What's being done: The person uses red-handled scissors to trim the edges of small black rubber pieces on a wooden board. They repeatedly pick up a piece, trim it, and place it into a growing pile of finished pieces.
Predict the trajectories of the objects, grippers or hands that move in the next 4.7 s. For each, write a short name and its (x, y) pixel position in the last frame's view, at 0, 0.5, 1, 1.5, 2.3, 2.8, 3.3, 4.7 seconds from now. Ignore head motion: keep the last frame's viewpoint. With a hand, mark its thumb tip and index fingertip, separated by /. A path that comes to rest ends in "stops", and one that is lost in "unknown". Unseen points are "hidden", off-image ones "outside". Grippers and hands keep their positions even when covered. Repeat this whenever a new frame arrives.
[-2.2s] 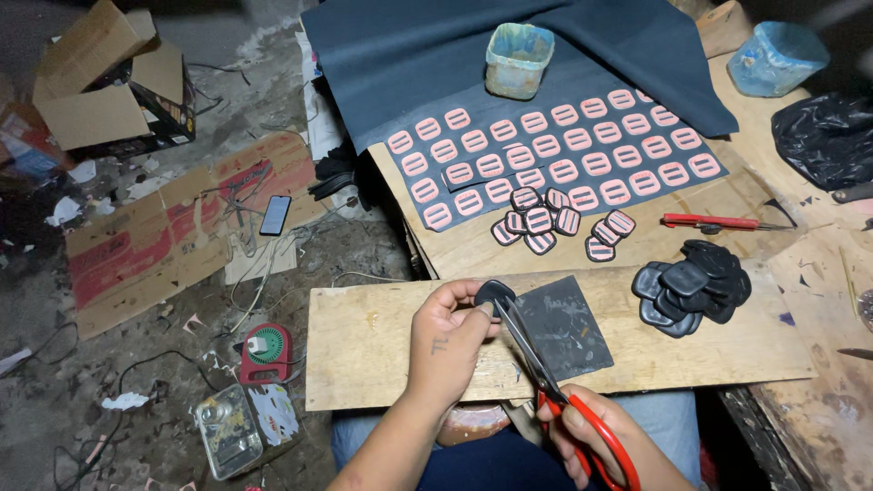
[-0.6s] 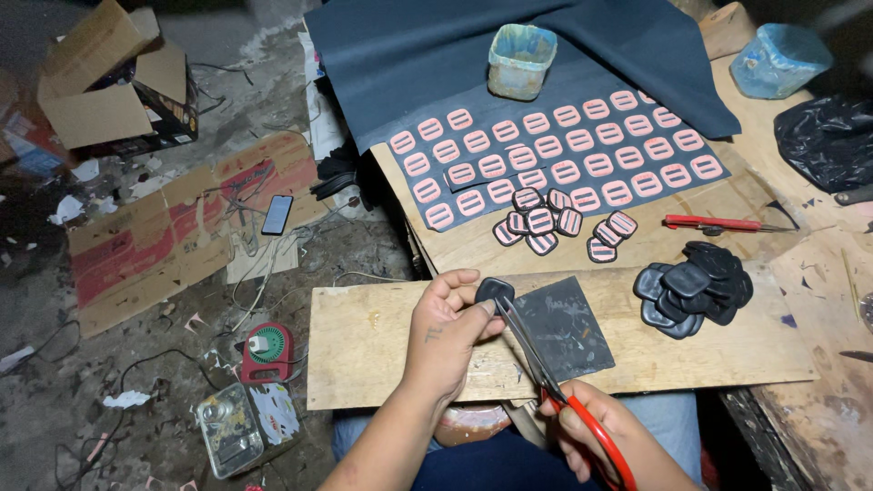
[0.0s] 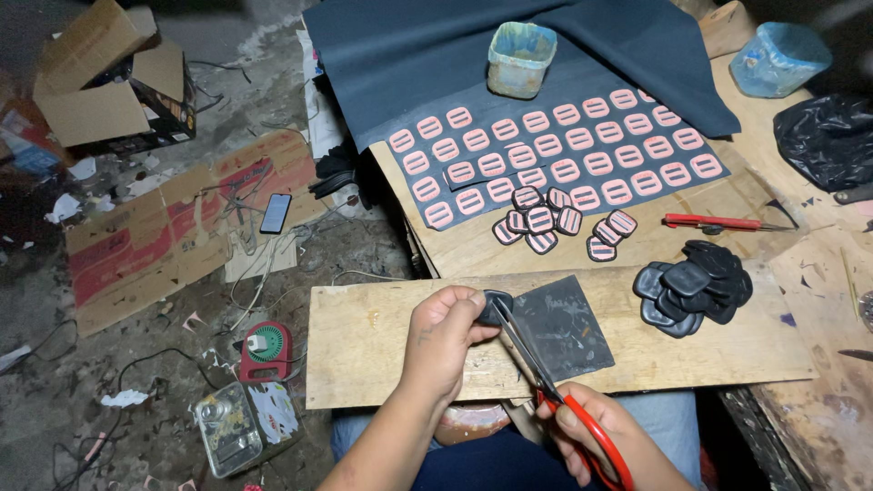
red-handled scissors: (551, 391) (550, 390) (554, 391) (552, 392) (552, 393) (633, 336) (746, 263) (576, 379)
black rubber piece: (495, 307) (496, 310) (498, 297) (491, 306) (495, 311) (591, 357) hidden hidden
black rubber piece with pink face: (621, 222) (621, 222) (621, 222) (621, 222) (621, 222) (622, 223) (623, 224) (509, 291)
left hand: (478, 296)/(487, 304) (479, 300)/(489, 311) (491, 306)/(488, 289) (471, 290)/(482, 300) (477, 292)/(490, 309) (584, 339)/(581, 347) (617, 252)/(613, 245) (501, 287)/(497, 276)
right hand: (559, 409)/(543, 418) (554, 412)/(555, 420) (562, 411)/(545, 420) (565, 413)/(543, 424) (561, 419)/(560, 421) (601, 363)/(616, 338) (710, 297)/(749, 289) (594, 403)/(563, 396)

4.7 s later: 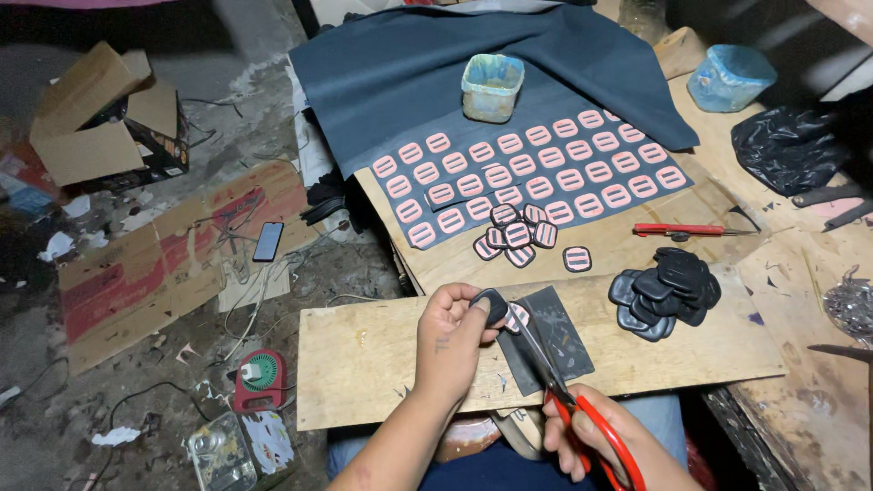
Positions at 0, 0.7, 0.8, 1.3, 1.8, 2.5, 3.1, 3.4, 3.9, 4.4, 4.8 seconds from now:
red-handled scissors: (562, 391) (551, 396) (551, 396) (543, 396) (543, 396) (545, 401) stops
black rubber piece with pink face: (490, 307) (497, 306) (497, 306) (498, 308) (498, 307) (486, 318) (485, 321) (479, 307) (483, 314) stops
left hand: (484, 304)/(480, 293) (479, 307)/(479, 301) (481, 308)/(481, 303) (485, 311)/(484, 307) (485, 311)/(483, 307) (472, 309)/(477, 304) (473, 310)/(476, 306) (469, 313)/(467, 292) (469, 305)/(478, 311) (471, 307)/(482, 321) (467, 307)/(473, 318)
right hand: (580, 415)/(551, 410) (562, 415)/(540, 421) (563, 415)/(543, 421) (549, 413)/(537, 424) (546, 411)/(547, 431) (555, 416)/(539, 431) (544, 421)/(552, 437) (547, 427)/(547, 437) (552, 419)/(537, 430) (543, 429)/(541, 423) (552, 427)/(556, 440)

